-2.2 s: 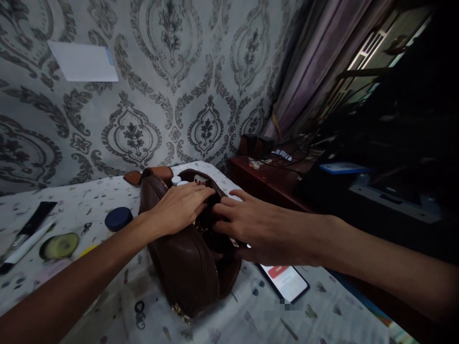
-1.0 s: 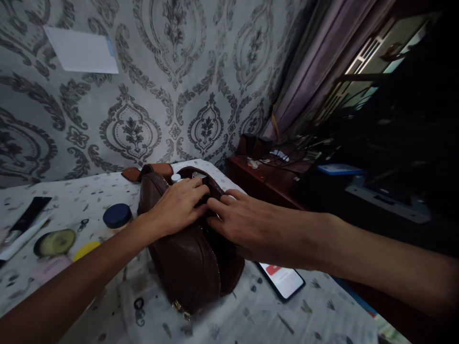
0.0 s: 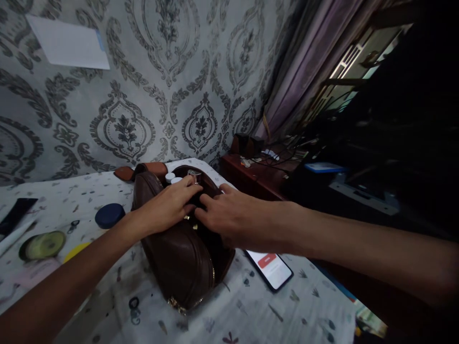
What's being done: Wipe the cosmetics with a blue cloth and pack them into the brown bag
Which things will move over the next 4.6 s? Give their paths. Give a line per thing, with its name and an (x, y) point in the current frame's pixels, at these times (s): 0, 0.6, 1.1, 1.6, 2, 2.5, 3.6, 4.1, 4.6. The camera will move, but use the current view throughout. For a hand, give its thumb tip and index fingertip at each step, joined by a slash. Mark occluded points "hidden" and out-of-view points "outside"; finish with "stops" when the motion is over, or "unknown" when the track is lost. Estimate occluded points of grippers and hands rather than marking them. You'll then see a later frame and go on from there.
left hand: (193, 203)/(206, 194) (199, 214)/(204, 196) (206, 225)/(216, 216) (206, 226)/(212, 225) (211, 216)/(207, 224) unknown
right hand: (221, 232)/(201, 217) (223, 232)/(216, 218) (232, 226)/(232, 219) (229, 220)/(233, 225) (228, 226)/(232, 225) (227, 229)/(211, 194) (216, 233)/(220, 217) (221, 233)/(219, 220) (219, 233)/(214, 214)

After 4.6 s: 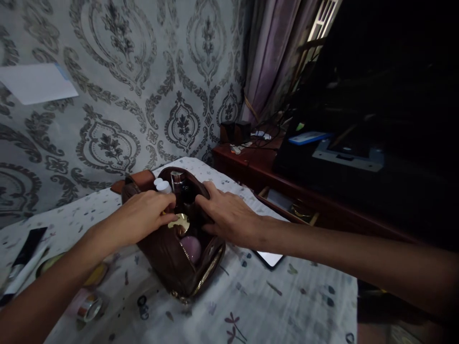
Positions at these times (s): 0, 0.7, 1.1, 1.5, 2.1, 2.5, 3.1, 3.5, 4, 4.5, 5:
brown leather bag: (176, 239) (175, 240) (177, 242) (178, 242) (180, 242) (178, 239) (175, 239) (175, 236) (176, 235) (176, 238) (177, 229)
left hand: (176, 213)/(173, 211) (188, 220)/(192, 215) (196, 221)/(201, 206) (199, 226)/(202, 210) (201, 223)/(201, 217) (193, 219)/(195, 212) (172, 249)/(191, 242) (186, 254)/(197, 237) (190, 248)/(183, 249) (171, 237)/(169, 242) (145, 266)/(164, 238)
right hand: (206, 225)/(199, 208) (213, 232)/(194, 191) (213, 232)/(194, 188) (213, 232)/(195, 188) (215, 230)/(195, 189) (214, 228)/(194, 188) (213, 230)/(192, 189) (215, 231)/(192, 190) (210, 228)/(202, 189) (227, 254)/(208, 235) (195, 313)/(172, 307)

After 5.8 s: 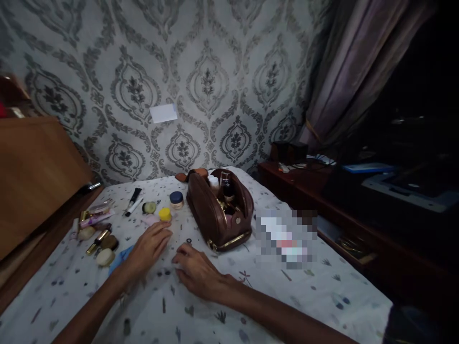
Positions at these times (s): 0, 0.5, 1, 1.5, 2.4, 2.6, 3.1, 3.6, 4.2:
pink tube with silver cap: (151, 222) (151, 222) (156, 223) (158, 226) (151, 240) (155, 238) (151, 242) (160, 236) (165, 235)
blue cloth: (120, 259) (120, 259) (139, 251) (156, 244) (157, 235) (156, 237) (149, 224) (153, 225) (167, 224)
left hand: (168, 236)/(174, 235) (151, 245)/(157, 242) (143, 246)/(146, 242) (137, 250)/(141, 244) (136, 237)/(144, 230) (136, 237)/(142, 233) (141, 217)/(140, 219) (149, 225)/(152, 226) (154, 231)/(154, 234)
right hand: (179, 271)/(173, 266) (160, 255)/(151, 251) (163, 233)/(161, 227) (162, 235)/(161, 228) (156, 250)/(154, 239) (159, 245)/(158, 236) (158, 242)/(162, 241) (163, 236)/(166, 233) (167, 231)/(172, 228)

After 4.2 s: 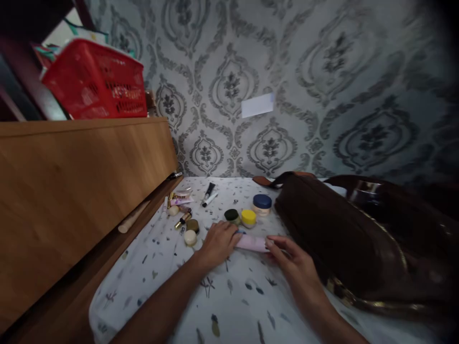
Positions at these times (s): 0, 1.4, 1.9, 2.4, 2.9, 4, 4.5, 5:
pink tube with silver cap: (252, 244) (249, 243) (247, 248) (249, 249) (249, 249) (256, 267) (252, 262) (256, 252)
blue cloth: (239, 231) hidden hidden (251, 241) hidden (235, 261) (230, 253) (249, 250)
left hand: (240, 234)/(237, 237) (236, 232)/(232, 238) (230, 226)/(225, 238) (246, 236)/(252, 236) (244, 238)/(241, 250) (240, 224)/(240, 232) (228, 218)/(232, 224) (260, 248)/(239, 218)
right hand: (265, 240)/(265, 239) (264, 241)/(267, 235) (264, 240)/(266, 246) (257, 250)/(257, 238) (269, 240)/(270, 229) (251, 243)/(246, 263) (246, 258)/(240, 254) (254, 246)/(247, 245)

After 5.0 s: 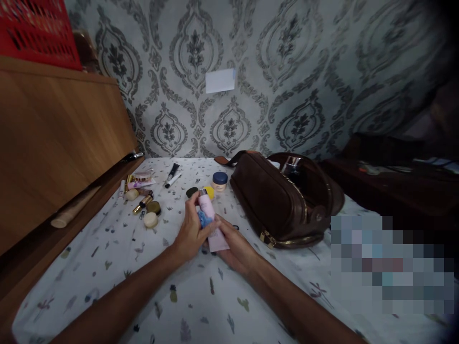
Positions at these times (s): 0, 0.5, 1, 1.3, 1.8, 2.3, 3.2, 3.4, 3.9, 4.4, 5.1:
pink tube with silver cap: (212, 221) (211, 226) (209, 219) (211, 217) (213, 214) (211, 214) (203, 208) (204, 208) (214, 207) (228, 213) (324, 222)
blue cloth: (204, 220) (187, 225) (185, 225) (187, 226) (188, 225) (188, 224) (184, 222) (181, 221) (185, 223) (200, 226) (272, 232)
left hand: (215, 217)/(199, 193) (192, 197)/(198, 200) (193, 196)/(189, 208) (193, 195)/(190, 208) (194, 197)/(193, 199) (193, 201)/(198, 196) (190, 195)/(189, 194) (187, 193)/(186, 193) (192, 195)/(188, 194) (205, 191)/(201, 193) (285, 194)/(273, 193)
right hand: (210, 215)/(205, 216) (210, 217)/(204, 225) (210, 229)/(208, 211) (217, 229)/(213, 209) (218, 226)/(215, 212) (213, 225)/(214, 217) (216, 215)/(218, 210) (215, 224)/(213, 206) (232, 205)/(219, 209) (241, 218)/(231, 218) (360, 243)/(317, 232)

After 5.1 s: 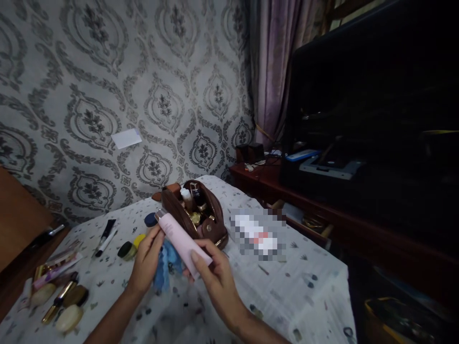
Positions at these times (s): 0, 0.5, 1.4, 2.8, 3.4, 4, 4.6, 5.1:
pink tube with silver cap: (182, 243) (224, 222) (184, 195) (184, 200) stops
blue cloth: (166, 265) (177, 247) (181, 244) (163, 263) (127, 273) (89, 251) (102, 248) (111, 247)
black cosmetic tube: (108, 228) (108, 228) (108, 228) (108, 228) (108, 228) (108, 228) (115, 226) (118, 226)
left hand: (165, 229)/(169, 226) (175, 231)/(185, 215) (174, 233)/(183, 216) (161, 247)/(166, 237) (116, 277)/(126, 269) (82, 246)/(81, 248) (103, 237)/(104, 234) (112, 237)/(107, 238)
right hand: (191, 251)/(187, 249) (234, 225)/(226, 227) (184, 193)/(186, 195) (177, 220)/(185, 228) (139, 280)/(136, 284) (132, 286)/(129, 291) (138, 289)/(129, 293) (136, 289)/(129, 294)

